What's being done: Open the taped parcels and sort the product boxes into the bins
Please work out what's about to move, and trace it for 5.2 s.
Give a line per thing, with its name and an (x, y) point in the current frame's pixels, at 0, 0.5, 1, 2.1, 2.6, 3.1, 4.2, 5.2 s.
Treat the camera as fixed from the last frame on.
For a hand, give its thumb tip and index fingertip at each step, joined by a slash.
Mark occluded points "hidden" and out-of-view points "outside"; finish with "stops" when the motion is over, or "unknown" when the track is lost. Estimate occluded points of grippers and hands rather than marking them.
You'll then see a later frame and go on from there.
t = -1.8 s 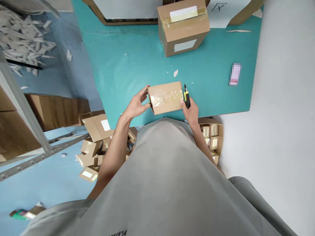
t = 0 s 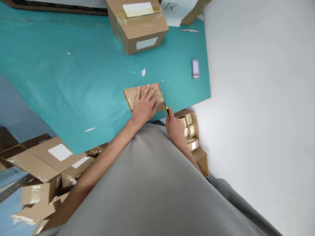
small taped cardboard parcel: (144, 99) (122, 107) (136, 105) (141, 101) (140, 100) (140, 100) (133, 103) (149, 103)
yellow and black utility knife: (167, 110) (162, 100) (157, 91) (139, 105) (133, 105) (128, 106) (176, 89) (164, 94)
left hand: (160, 103)/(163, 95) (126, 116)/(125, 104) (115, 119)/(112, 114) (122, 111)/(120, 106) (122, 110)/(121, 105) (122, 110)/(120, 106) (111, 112)/(106, 109) (130, 106)/(128, 105)

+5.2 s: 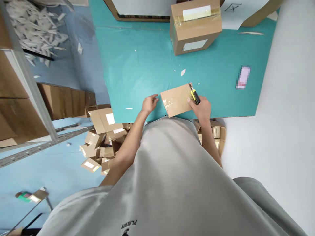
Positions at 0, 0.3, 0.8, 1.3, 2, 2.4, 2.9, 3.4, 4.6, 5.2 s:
small taped cardboard parcel: (177, 100) (178, 99) (178, 99) (177, 99) (179, 101) (180, 100) (178, 98) (181, 100) (177, 101) (169, 102)
yellow and black utility knife: (194, 95) (191, 95) (155, 112) (150, 113) (152, 115) (164, 115) (202, 103) hidden (203, 106) (207, 104)
left hand: (161, 98)/(160, 97) (165, 92)/(162, 90) (165, 93)/(164, 91) (165, 93)/(165, 91) (165, 95)/(165, 94) (166, 91)/(165, 92) (166, 89)/(164, 85) (185, 94)/(181, 86) (190, 100)/(189, 95) (178, 102)/(178, 92)
right hand: (190, 97)/(194, 98) (189, 97)/(194, 99) (171, 114)/(169, 103) (171, 115)/(170, 104) (173, 126)/(171, 110) (173, 126)/(171, 112) (191, 110)/(195, 97) unknown

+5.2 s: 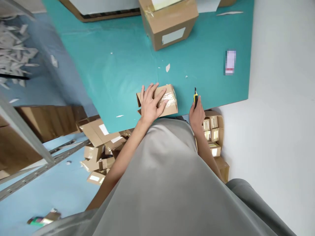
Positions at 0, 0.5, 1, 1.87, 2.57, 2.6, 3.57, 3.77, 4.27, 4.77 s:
small taped cardboard parcel: (157, 102) (143, 106) (159, 97) (158, 97) (158, 95) (158, 95) (157, 94) (161, 98) (160, 101) (159, 104)
yellow and black utility knife: (195, 98) (190, 102) stops
left hand: (167, 101)/(165, 90) (123, 113)/(115, 103) (137, 101)/(139, 100) (142, 105)/(137, 100) (139, 95)/(140, 97) (138, 93)/(140, 97) (150, 110)/(144, 99) (158, 116)/(151, 96) (155, 120)/(143, 107) (154, 114)/(136, 100)
right hand: (193, 104)/(199, 96) (172, 93)/(174, 90) (173, 94)/(171, 90) (172, 91)/(176, 86) (171, 88)/(174, 84) (171, 88)/(174, 84) (170, 85)/(172, 79) (179, 83)/(180, 76) (179, 98)/(175, 99) (159, 100)/(150, 95)

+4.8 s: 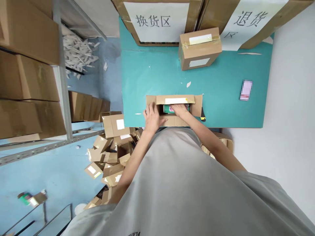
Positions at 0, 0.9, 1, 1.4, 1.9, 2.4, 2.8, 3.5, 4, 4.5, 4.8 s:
green and pink product box: (172, 109) (157, 106) (156, 101) (151, 101) (164, 109) (184, 109) (196, 102) (205, 99) (195, 96) (201, 101) (196, 99)
left hand: (168, 117)/(157, 103) (167, 110)/(159, 94) (168, 112)/(161, 97) (170, 115)/(168, 101) (173, 117)/(170, 103) (170, 112)/(170, 106) (178, 113)/(170, 104) (183, 111)/(175, 109) (182, 109)/(171, 104) (181, 112)/(172, 108) (180, 112)/(169, 107)
right hand: (174, 108)/(168, 102) (173, 110)/(173, 100) (171, 107)/(175, 96) (168, 94)/(183, 75) (179, 87)/(173, 81) (177, 88)/(178, 79) (194, 81)/(191, 74) (196, 77)/(195, 70) (188, 79)/(192, 72) (196, 76)/(194, 71) (190, 79)/(192, 74)

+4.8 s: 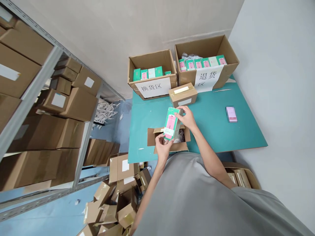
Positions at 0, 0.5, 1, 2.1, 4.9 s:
left hand: (173, 138)/(164, 136) (174, 140)/(168, 135) (171, 139)/(168, 137) (173, 141)/(170, 135) (169, 126)/(161, 124)

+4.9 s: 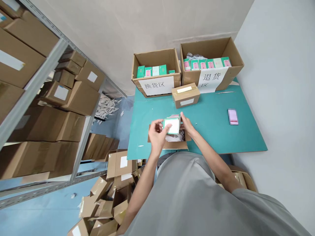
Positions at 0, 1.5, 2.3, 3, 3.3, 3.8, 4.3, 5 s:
green and pink product box: (172, 125) (176, 120) (176, 119) (178, 121) (180, 121) (172, 122) (168, 124) (181, 129)
left hand: (171, 124)/(163, 121) (166, 128)/(170, 128) (172, 132)/(166, 129) (175, 133)/(168, 131) (177, 134)/(171, 132) (162, 129)/(166, 132) unknown

